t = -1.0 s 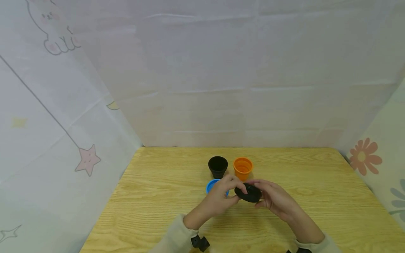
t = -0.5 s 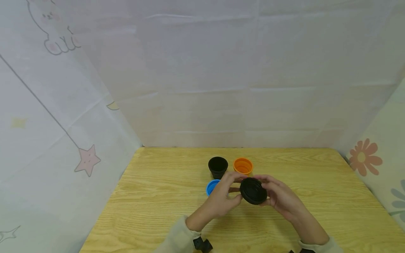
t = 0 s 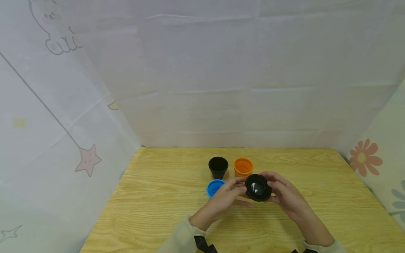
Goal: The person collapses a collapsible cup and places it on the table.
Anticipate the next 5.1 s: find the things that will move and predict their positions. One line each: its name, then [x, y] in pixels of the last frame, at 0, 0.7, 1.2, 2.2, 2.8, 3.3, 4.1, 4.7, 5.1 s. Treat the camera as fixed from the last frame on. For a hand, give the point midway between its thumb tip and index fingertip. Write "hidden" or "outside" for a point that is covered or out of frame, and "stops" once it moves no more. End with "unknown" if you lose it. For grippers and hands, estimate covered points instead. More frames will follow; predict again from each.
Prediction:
black collapsible cup: [258, 188] [264, 189] [263, 191] [263, 194] [261, 193] [260, 197] [263, 200] stops
left hand: [243, 183] [248, 184] [249, 187] [249, 191] [248, 193] [246, 194] [245, 194] [245, 193] [227, 193]
right hand: [258, 178] [262, 180] [262, 184] [261, 188] [261, 188] [260, 187] [265, 187] [258, 184] [248, 184]

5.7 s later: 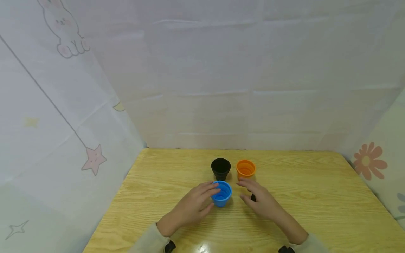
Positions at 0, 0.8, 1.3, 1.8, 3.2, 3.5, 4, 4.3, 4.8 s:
blue collapsible cup: [221, 193] [221, 193] [221, 193] [224, 197] [228, 199] stops
left hand: [212, 198] [209, 197] [211, 196] [214, 190] [219, 187] stops
right hand: [233, 190] [222, 194] [223, 196] [224, 191] [228, 188] stops

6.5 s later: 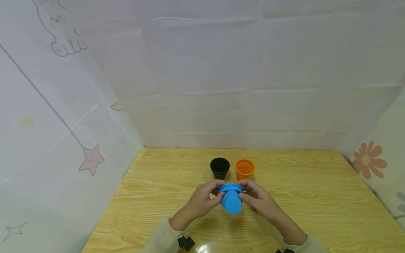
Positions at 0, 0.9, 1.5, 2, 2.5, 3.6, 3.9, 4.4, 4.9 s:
right hand: [233, 190] [232, 192] [231, 188] [229, 190] [227, 193] [226, 192] [225, 193] [225, 191] [227, 186]

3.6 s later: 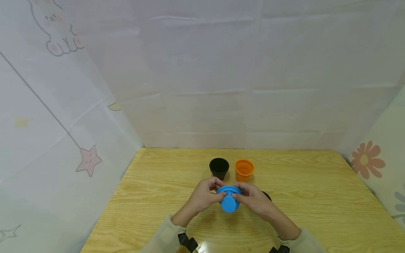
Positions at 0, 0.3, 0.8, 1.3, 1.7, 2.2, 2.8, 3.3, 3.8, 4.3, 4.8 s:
blue collapsible cup: [229, 199] [228, 200] [228, 199] [228, 193] [228, 192] [229, 194] [227, 186] [227, 188] [227, 189] [228, 196] [230, 198]
left hand: [221, 191] [220, 193] [219, 191] [221, 186] [222, 184] [222, 188] [216, 183] [218, 187] stops
right hand: [225, 193] [224, 194] [225, 192] [226, 187] [226, 187] [227, 185] [229, 180] [231, 180] [229, 181] [228, 185] [227, 186]

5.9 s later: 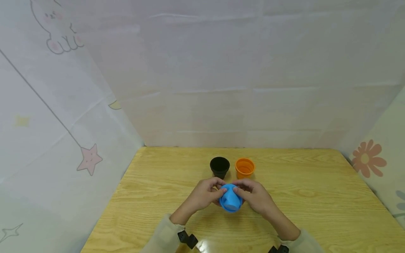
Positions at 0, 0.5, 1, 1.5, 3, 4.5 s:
blue collapsible cup: [231, 198] [232, 198] [231, 198] [231, 195] [230, 188] [231, 190]
left hand: [222, 189] [223, 189] [222, 189] [222, 186] [220, 180] [224, 183]
right hand: [227, 187] [227, 187] [227, 188] [229, 183] stops

